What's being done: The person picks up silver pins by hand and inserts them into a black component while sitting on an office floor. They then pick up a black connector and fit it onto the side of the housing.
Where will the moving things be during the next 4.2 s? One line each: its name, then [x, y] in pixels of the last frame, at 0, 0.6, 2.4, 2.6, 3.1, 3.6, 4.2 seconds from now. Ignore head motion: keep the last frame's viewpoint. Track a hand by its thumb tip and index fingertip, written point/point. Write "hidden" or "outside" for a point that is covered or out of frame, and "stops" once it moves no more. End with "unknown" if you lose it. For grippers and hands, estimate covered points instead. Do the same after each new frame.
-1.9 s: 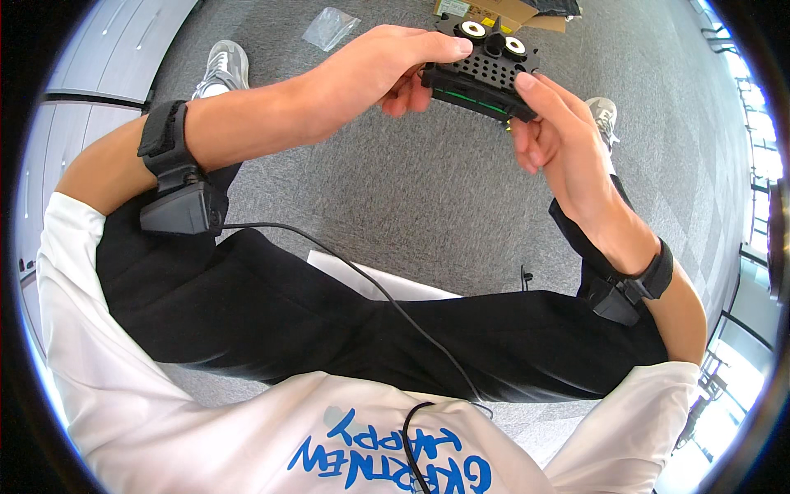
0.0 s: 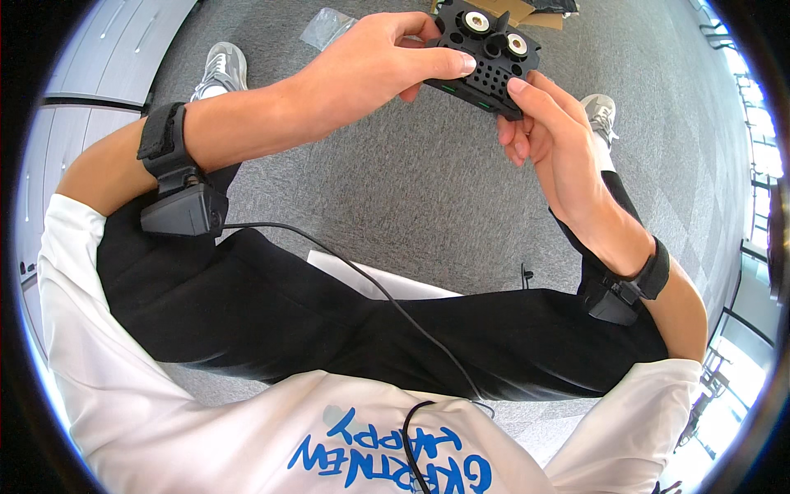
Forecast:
black connector housing with silver pins: [483, 59] [477, 62] [473, 89] [480, 83] [484, 74] [472, 89] [475, 89]
left hand: [473, 68]/[443, 68] [463, 37]/[437, 74] [468, 70]/[432, 107] [476, 96]/[447, 105] [482, 49]/[455, 85] [455, 43]/[415, 102] [458, 49]/[423, 109]

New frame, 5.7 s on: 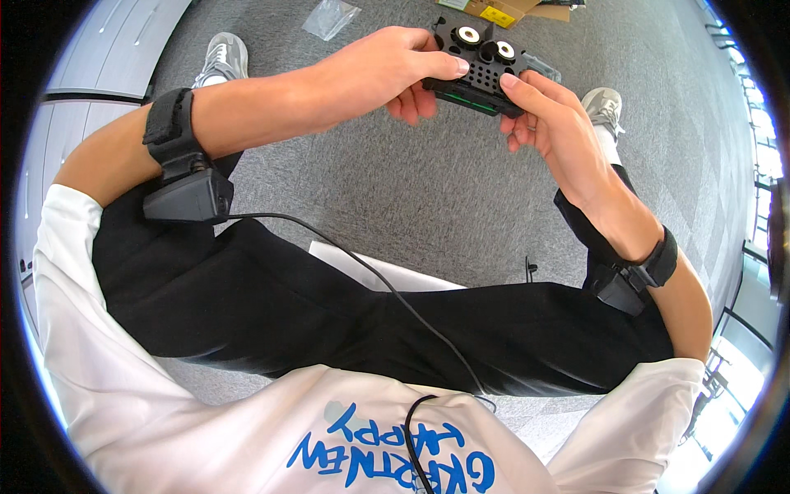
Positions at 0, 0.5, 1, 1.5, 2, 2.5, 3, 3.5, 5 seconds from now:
black connector housing with silver pins: [479, 65] [485, 60] [482, 60] [487, 49] [485, 45] [483, 47] [484, 46] [488, 48] [480, 49]
left hand: [476, 62]/[439, 85] [472, 68]/[442, 74] [483, 67]/[447, 77] [468, 74]/[450, 52] [474, 68]/[453, 54] [470, 71]/[447, 53] [464, 58]/[446, 48] [461, 67]/[447, 53] [448, 47]/[439, 60]
right hand: [507, 79]/[500, 107] [502, 76]/[494, 93] [502, 77]/[496, 103] [485, 77]/[486, 73] [492, 70]/[488, 66] [486, 72]/[487, 68] [496, 69]/[491, 66] [501, 73]/[494, 65] [516, 77]/[495, 74]

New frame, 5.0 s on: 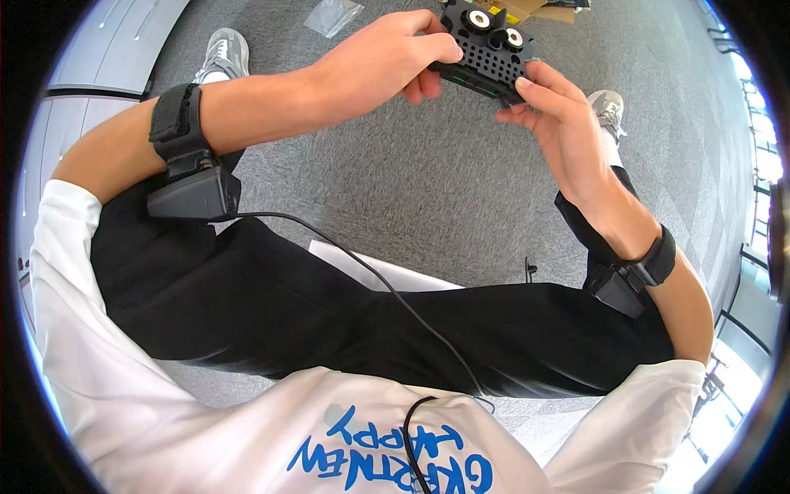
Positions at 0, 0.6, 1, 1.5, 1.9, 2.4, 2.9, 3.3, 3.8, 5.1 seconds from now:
black connector housing with silver pins: [486, 51] [489, 46] [494, 42] [495, 33] [499, 44] [509, 32] [504, 34] [502, 34] stops
left hand: [456, 48]/[446, 60] [479, 47]/[450, 57] [490, 62]/[464, 72] [481, 45]/[473, 65] [497, 68]/[471, 74] [498, 59]/[473, 63] [504, 57]/[478, 67] [504, 57]/[479, 67] [506, 45]/[480, 66] [472, 27]/[479, 75]
right hand: [521, 79]/[500, 75] [511, 66]/[494, 79] [523, 63]/[511, 52] [519, 58]/[499, 47] [498, 69]/[495, 63] [507, 53]/[504, 47] [509, 58]/[505, 63] [511, 59]/[503, 65] [523, 53]/[505, 61] [544, 58]/[504, 61]

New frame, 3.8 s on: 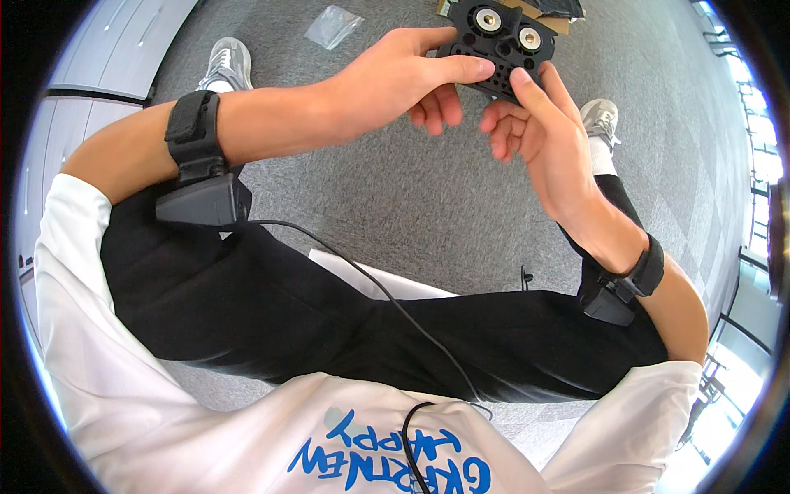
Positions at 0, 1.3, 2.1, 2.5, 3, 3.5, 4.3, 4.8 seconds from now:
left hand: [503, 64]/[478, 82] [470, 46]/[476, 91] [477, 38]/[476, 94] [484, 47]/[471, 82] [481, 33]/[465, 100] [470, 32]/[467, 108] [474, 55]/[467, 99] [480, 45]/[464, 101]
right hand: [519, 70]/[502, 77] [540, 76]/[501, 77] [549, 69]/[498, 77] [533, 73]/[494, 79] [535, 69]/[498, 82] [546, 69]/[481, 91] [536, 77]/[506, 90] [535, 73]/[502, 90]

